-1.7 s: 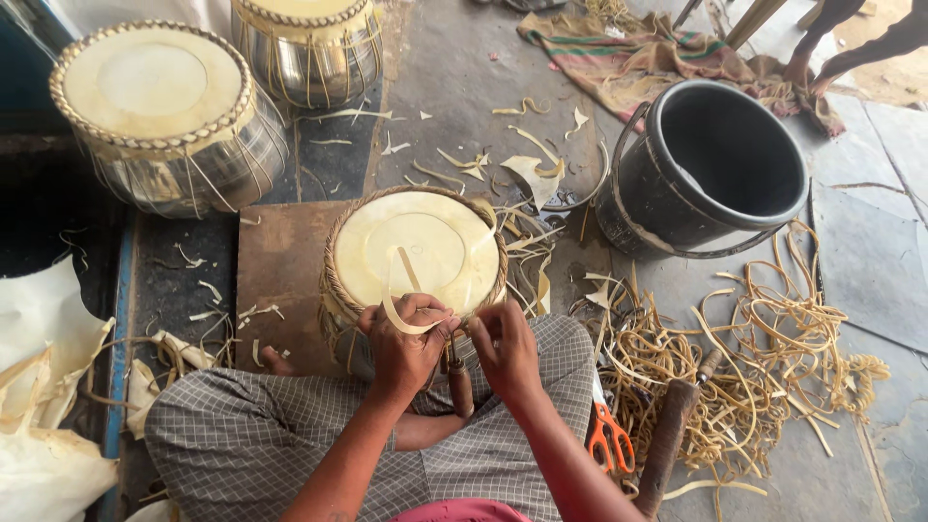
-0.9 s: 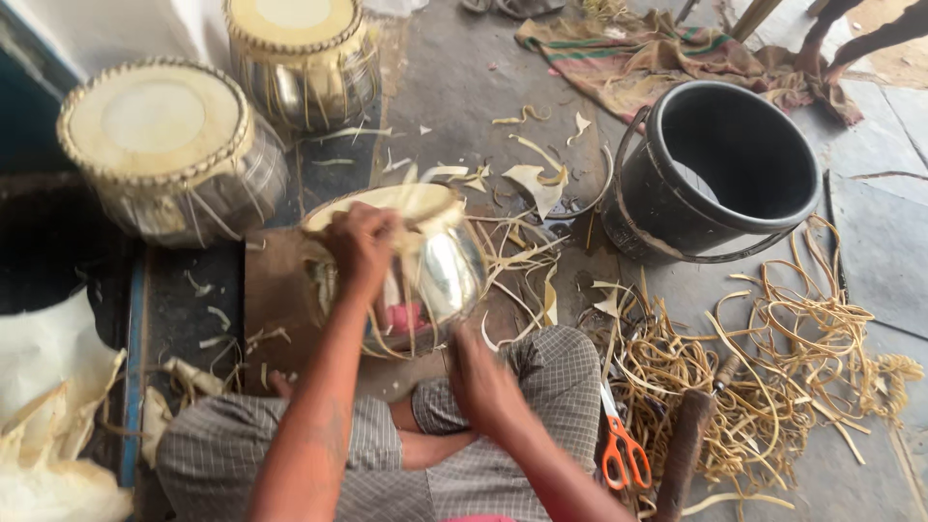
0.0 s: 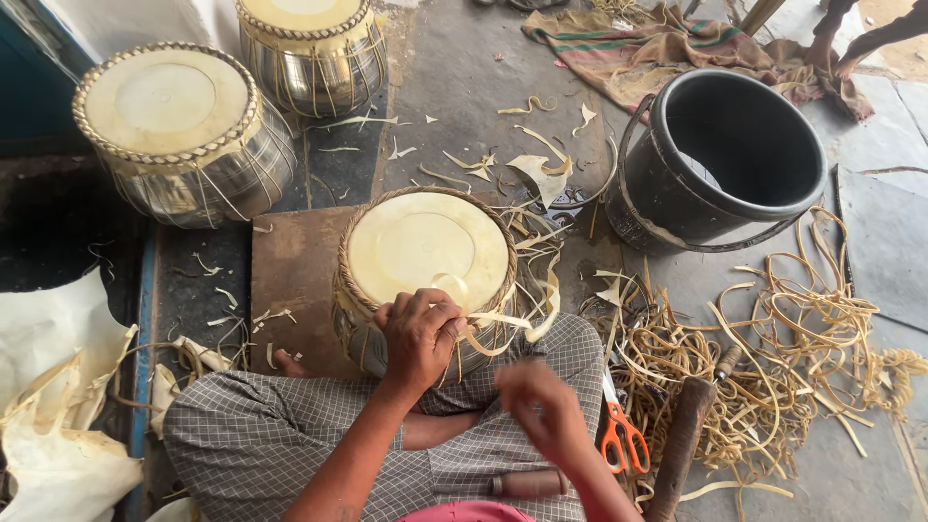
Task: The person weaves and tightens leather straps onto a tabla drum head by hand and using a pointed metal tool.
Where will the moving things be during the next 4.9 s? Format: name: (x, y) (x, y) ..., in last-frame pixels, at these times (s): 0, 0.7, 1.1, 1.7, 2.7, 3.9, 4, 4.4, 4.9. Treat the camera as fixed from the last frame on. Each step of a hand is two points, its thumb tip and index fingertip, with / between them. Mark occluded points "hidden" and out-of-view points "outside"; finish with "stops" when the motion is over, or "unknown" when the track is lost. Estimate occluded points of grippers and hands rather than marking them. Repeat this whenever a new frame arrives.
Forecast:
tabla drum with braided rim: (426, 276) (417, 281) (419, 284) (419, 273) (424, 283) (407, 245) (411, 241) (409, 232) (412, 223)
wooden-handled metal awl: (522, 484) (522, 484) (522, 484) (522, 484) (522, 484) (495, 429) (509, 375) (493, 293) (487, 280)
pale leather strap: (490, 345) (465, 384) (469, 369) (465, 360) (482, 386) (497, 359) stops
left hand: (465, 319)/(459, 315) (462, 338)/(457, 330) (453, 341)/(451, 313) (454, 346)/(448, 331) (452, 368)/(440, 349) (435, 245)/(421, 248) (438, 232)/(426, 235) (437, 220)/(427, 224) (437, 215)/(428, 221)
right hand: (506, 402)/(506, 398) (481, 439)/(484, 437) (459, 361)/(462, 366) (466, 373)/(471, 367) (479, 344)/(488, 346) (512, 460)/(506, 427) (517, 406)/(510, 371) (501, 318)/(505, 282) (486, 303)/(491, 270)

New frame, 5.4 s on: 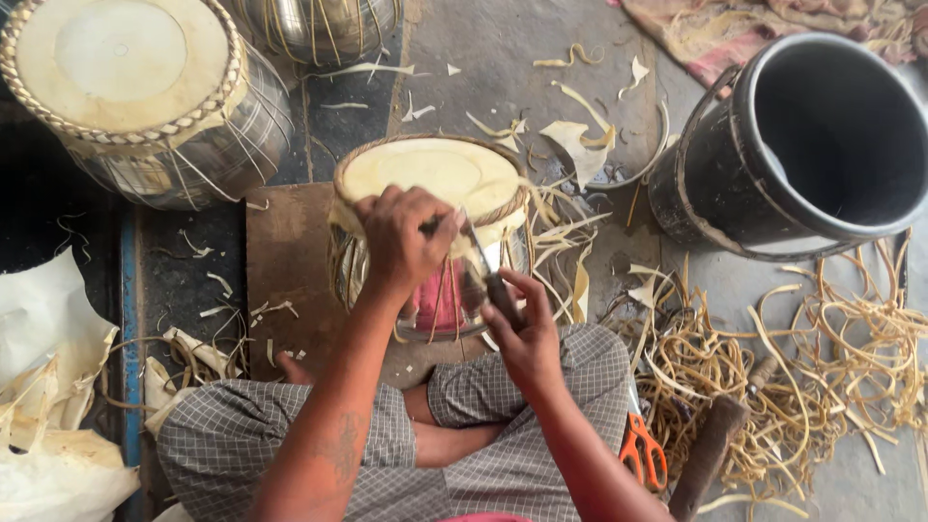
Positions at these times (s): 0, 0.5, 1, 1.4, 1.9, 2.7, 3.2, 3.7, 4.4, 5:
tabla drum with braided rim: (432, 229) (429, 296) (437, 346) (431, 345) (431, 345) (431, 345) (411, 337) (409, 325) (411, 321) (407, 332)
wooden-handled metal awl: (494, 289) (478, 414) (477, 429) stops
pale leather strap: (505, 413) (505, 413) (512, 449) (581, 428) (449, 424) (459, 414) (446, 331) (439, 330) (440, 319) (451, 297)
left hand: (464, 215)/(450, 221) (457, 368)/(453, 358) (459, 400)/(456, 391) (448, 378)/(433, 370) (455, 449)/(460, 429) (483, 454)/(481, 439) (447, 397)/(442, 384) (450, 378)/(447, 370) (449, 368)/(446, 360) (457, 402)/(454, 385)
right hand: (490, 313)/(508, 274) (477, 452)/(486, 404) (556, 454)/(533, 434) (599, 470)/(576, 458) (498, 461)/(495, 453) (495, 453)/(484, 450) (532, 415)/(522, 412) (516, 415)/(508, 412) (500, 405)/(494, 401) (468, 392)/(474, 381)

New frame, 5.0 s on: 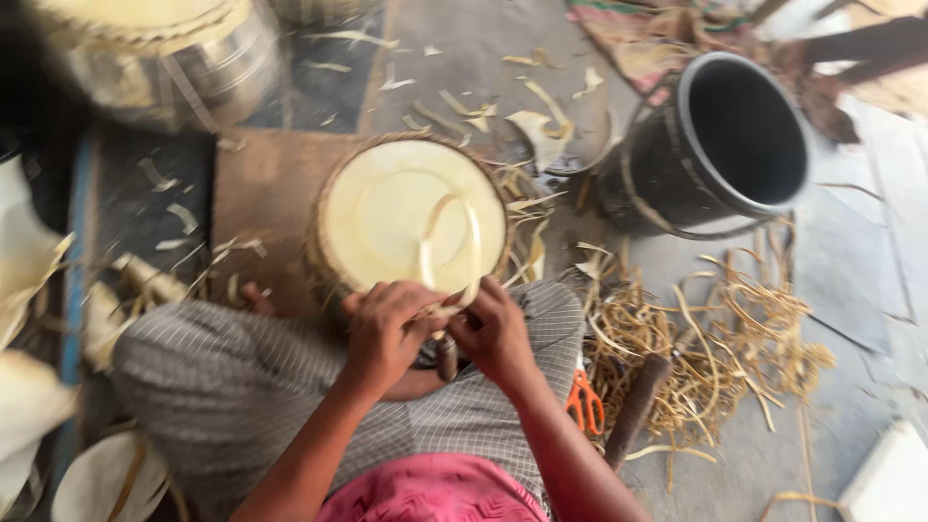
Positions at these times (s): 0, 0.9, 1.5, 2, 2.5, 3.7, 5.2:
wooden-handled metal awl: (445, 352) (445, 352) (445, 352) (444, 353) (453, 317) (446, 450) (434, 377)
pale leather strap: (452, 203) (476, 214) (495, 214) (454, 206) (469, 109) (430, 255) (425, 264)
left hand: (440, 313)/(439, 299) (436, 298)/(435, 286) (444, 302)/(442, 294) (440, 304)/(437, 297) (457, 227)/(448, 219) (440, 319)/(441, 308) (437, 325)/(430, 317)
right hand: (447, 315)/(452, 304) (471, 311)/(471, 304) (453, 309)/(462, 301) (445, 332)/(461, 329) (447, 293)/(439, 285) (447, 467)/(437, 437) (485, 355)/(474, 350)

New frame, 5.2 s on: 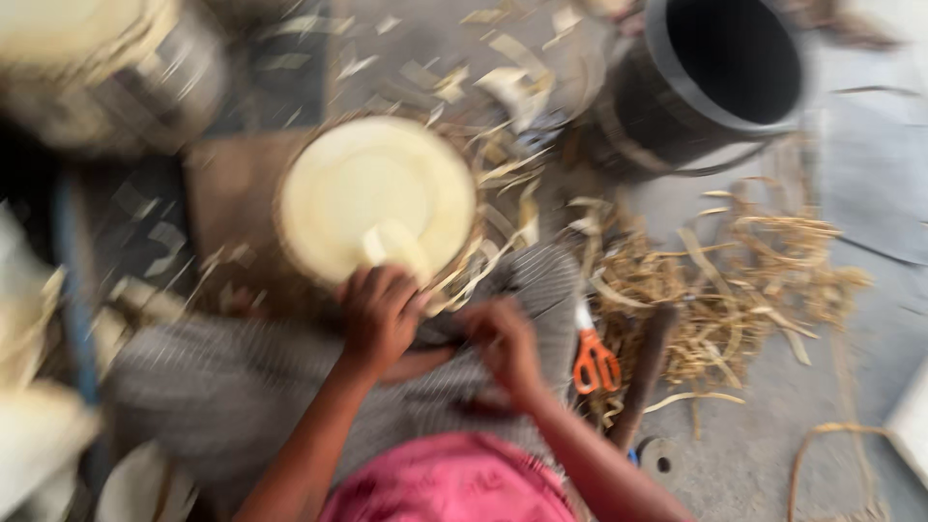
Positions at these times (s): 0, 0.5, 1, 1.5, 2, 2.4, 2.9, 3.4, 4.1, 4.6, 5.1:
tabla drum with braided rim: (377, 207) (373, 210) (386, 212) (380, 213) (388, 209) (380, 206) (380, 206) (372, 199) (371, 187) (396, 202) (396, 202)
wooden-handled metal awl: (486, 406) (486, 406) (486, 406) (486, 406) (475, 350) (468, 315) (524, 266) (434, 203) (341, 193) (388, 213) (399, 220)
pale leather strap: (464, 283) (464, 283) (464, 283) (464, 283) (531, 306) (491, 308) stops
pale leather strap: (392, 239) (408, 274) (459, 314) (430, 323) (436, 336) (418, 324) (418, 324) (418, 324) (418, 324) (418, 324) (416, 339)
left hand: (422, 296)/(414, 289) (419, 296)/(423, 291) (422, 303)/(413, 279) (419, 308)/(420, 278) (418, 305)/(427, 272) (402, 296)/(394, 258) (322, 268)/(326, 256) (385, 271)/(379, 253) (373, 257)/(365, 236) (371, 307)/(362, 307) (419, 366)/(415, 370)
right hand: (478, 317)/(466, 314) (452, 340)/(460, 338) (467, 332)/(477, 314) (449, 329)/(457, 320) (454, 319)/(457, 318) (470, 319)/(476, 289) (552, 264)/(542, 243) (486, 149)/(473, 157) (343, 171)/(359, 205) (423, 183)/(416, 186) (410, 394)/(401, 373)

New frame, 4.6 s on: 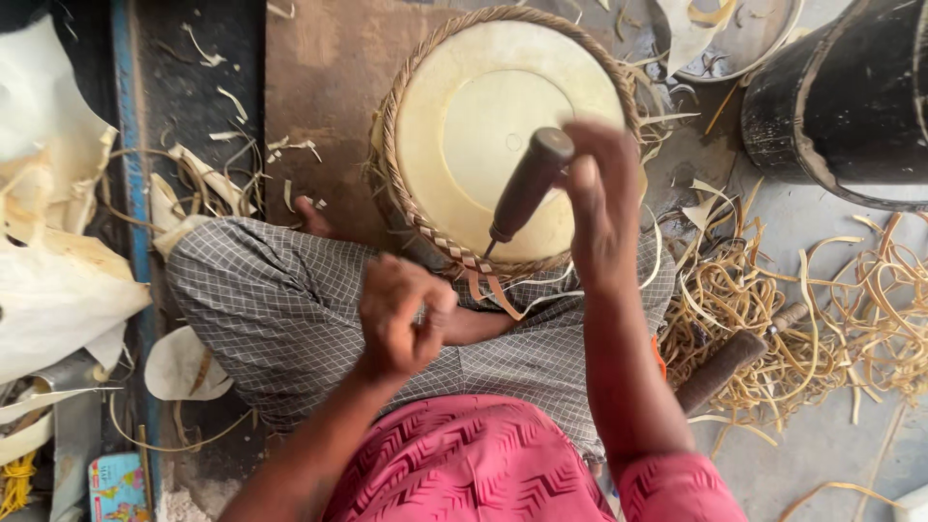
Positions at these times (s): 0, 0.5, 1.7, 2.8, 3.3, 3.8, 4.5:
wooden-handled metal awl: (525, 191) (531, 200) (531, 200) (531, 200) (531, 200) (531, 200) (512, 173)
pale leather strap: (474, 286) (478, 312) (464, 320) (461, 325) (460, 330) (473, 343) (476, 349)
left hand: (464, 289)/(451, 283) (492, 362)/(483, 361) (477, 330)/(479, 328) (465, 273)/(465, 265) (462, 269)/(464, 269) (467, 276)/(467, 267) (464, 276)/(463, 272)
right hand: (584, 169)/(564, 162) (467, 379)/(466, 358) (510, 350)/(513, 345) (443, 406)/(443, 372) (442, 415)/(441, 379) (526, 331)/(534, 293) (499, 154)/(518, 114)

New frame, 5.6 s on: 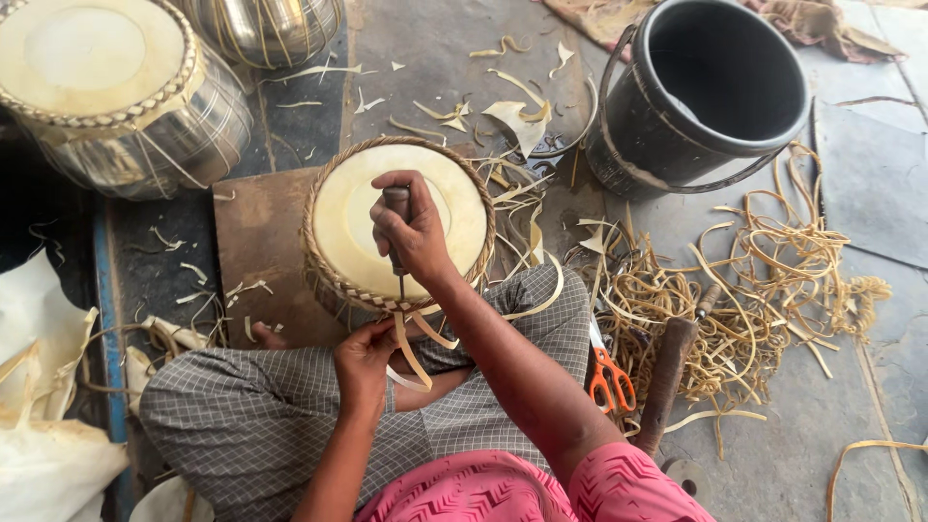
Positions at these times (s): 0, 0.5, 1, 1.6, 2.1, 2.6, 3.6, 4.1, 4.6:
wooden-handled metal awl: (396, 232) (408, 241) (398, 223) (414, 208) (459, 5) (448, 161) (435, 362) stops
pale leather strap: (413, 360) (412, 347) (400, 317) (400, 317) (400, 317) (400, 317) (396, 286) (483, 183) (486, 180)
left hand: (397, 330)/(397, 319) (403, 325)/(365, 321) (409, 318)/(425, 300) (433, 300)/(443, 285) (449, 332)/(445, 306) (417, 296)/(424, 272) (416, 310)/(410, 292) (422, 307)/(414, 290) (414, 309)/(408, 304)
right hand: (378, 211)/(380, 184) (393, 211)/(389, 190) (392, 214)/(390, 183) (425, 155)/(403, 148) (468, 52)/(478, 2) (485, 408)/(474, 385) (420, 302)/(435, 283) (458, 214)/(459, 207) (415, 290)/(419, 290)

